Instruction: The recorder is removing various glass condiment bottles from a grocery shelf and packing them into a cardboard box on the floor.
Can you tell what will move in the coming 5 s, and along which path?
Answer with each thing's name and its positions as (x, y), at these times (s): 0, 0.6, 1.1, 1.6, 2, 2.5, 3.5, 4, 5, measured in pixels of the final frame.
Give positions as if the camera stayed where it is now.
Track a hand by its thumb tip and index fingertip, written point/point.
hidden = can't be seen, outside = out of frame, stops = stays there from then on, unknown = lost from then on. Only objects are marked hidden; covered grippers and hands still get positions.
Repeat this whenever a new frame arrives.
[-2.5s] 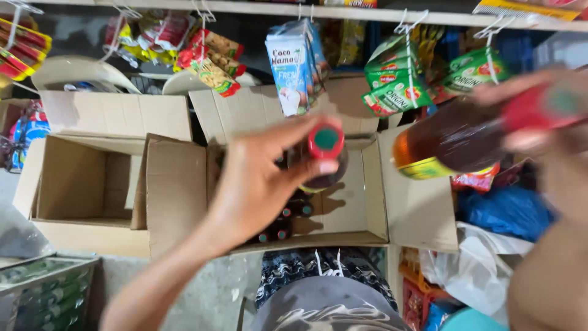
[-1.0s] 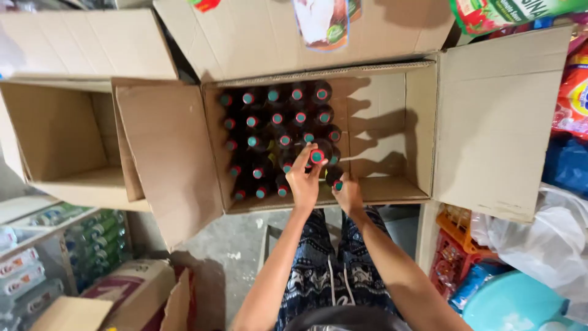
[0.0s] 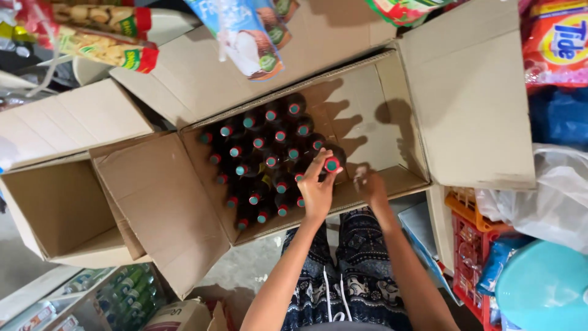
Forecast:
red-capped amber sauce bottle with yellow label: (334, 160) (325, 134) (314, 118) (316, 115) (315, 117) (314, 131) stops
left hand: (337, 169)/(328, 153) (335, 133)/(326, 122) (320, 122)/(312, 112) (315, 128)/(324, 114) (314, 127)/(326, 113) (314, 166)/(315, 154) unknown
right hand: (355, 181)/(357, 170) (327, 134)/(331, 120) (314, 122)/(323, 103) (315, 124)/(323, 103) (312, 131)/(326, 106) (339, 177)/(354, 161) unknown

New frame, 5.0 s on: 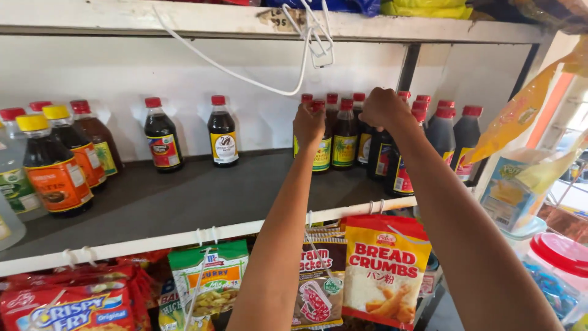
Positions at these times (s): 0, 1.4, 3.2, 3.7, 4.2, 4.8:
red-capped amber sauce bottle with yellow label: (319, 143) (320, 145) hidden outside outside outside
red-capped amber sauce bottle with yellow label: (344, 138) (347, 136) hidden outside outside outside
left hand: (322, 106)/(311, 105) (321, 121)/(312, 115) unknown
right hand: (365, 118)/(378, 124) (341, 110)/(351, 107) unknown

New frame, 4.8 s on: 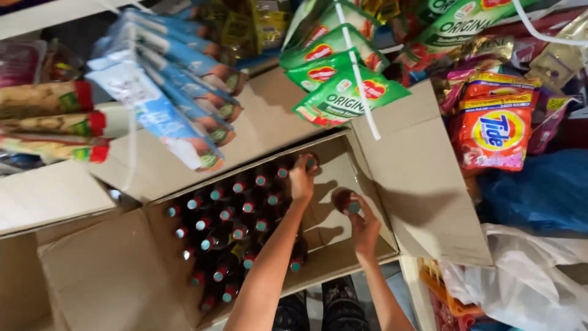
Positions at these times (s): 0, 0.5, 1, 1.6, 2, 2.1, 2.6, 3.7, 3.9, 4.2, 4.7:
red-capped amber sauce bottle with yellow label: (346, 201) (340, 190) (337, 163) (330, 153) (329, 150) (329, 156) stops
left hand: (312, 167)/(310, 156) (309, 164)/(307, 152) (309, 167)/(310, 150) (306, 171)/(308, 154) (306, 173)/(307, 151) (305, 173)/(308, 155) (338, 269)/(345, 262) unknown
right hand: (350, 211)/(354, 196) (341, 194)/(344, 181) (332, 166)/(336, 153) (332, 158)/(330, 142) (328, 161)/(331, 139) (327, 167)/(336, 145) (364, 251)/(403, 234) unknown

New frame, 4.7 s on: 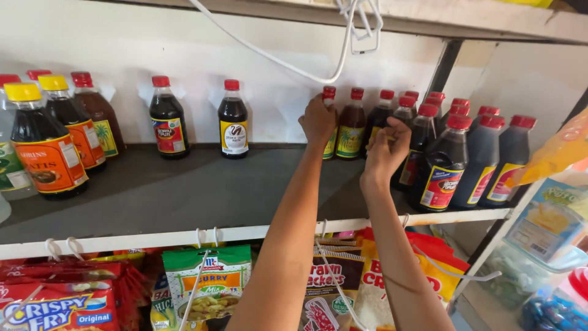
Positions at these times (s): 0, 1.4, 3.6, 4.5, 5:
red-capped amber sauce bottle with yellow label: (327, 127) (319, 122) outside outside outside
red-capped amber sauce bottle with yellow label: (350, 127) (350, 131) outside outside outside
left hand: (332, 107)/(323, 95) (328, 110)/(322, 98) outside outside outside
right hand: (381, 132)/(389, 122) (351, 108)/(363, 103) outside outside outside

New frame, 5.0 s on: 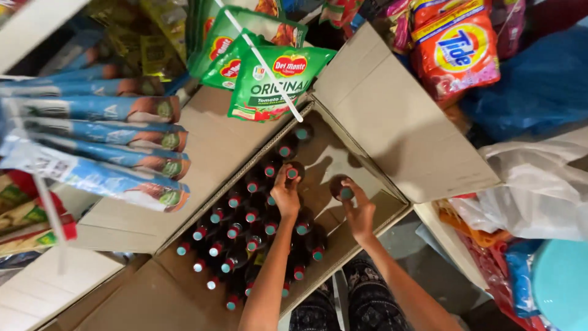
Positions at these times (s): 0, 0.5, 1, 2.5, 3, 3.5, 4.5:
red-capped amber sauce bottle with yellow label: (293, 172) (291, 169) (286, 166) (329, 214) stops
red-capped amber sauce bottle with yellow label: (342, 188) (321, 181) (311, 159) (349, 206) stops
left hand: (299, 178)/(290, 164) (296, 177)/(290, 164) (293, 179)/(290, 164) (297, 205)/(293, 188) (342, 264)/(339, 244) outside unknown
right hand: (342, 194)/(346, 181) (326, 191)/(329, 177) (319, 167)/(318, 153) (318, 188)/(315, 162) (346, 251)/(355, 221) unknown

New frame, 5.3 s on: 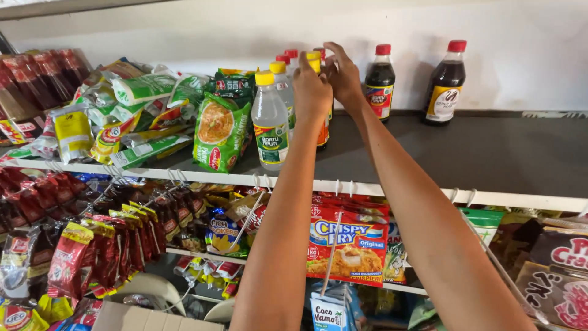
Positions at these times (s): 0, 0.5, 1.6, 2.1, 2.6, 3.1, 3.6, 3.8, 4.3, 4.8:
yellow-capped dark bottle with orange label: (319, 115) (314, 108) (299, 204) outside outside outside outside outside outside outside
yellow-capped dark bottle with orange label: (330, 98) (330, 97) (376, 116) (404, 217) outside outside outside outside outside outside
left hand: (322, 75)/(298, 50) (320, 78)/(310, 52) (316, 92)/(300, 86) unknown
right hand: (329, 68)/(327, 45) (317, 70)/(317, 46) (383, 82)/(387, 85) unknown

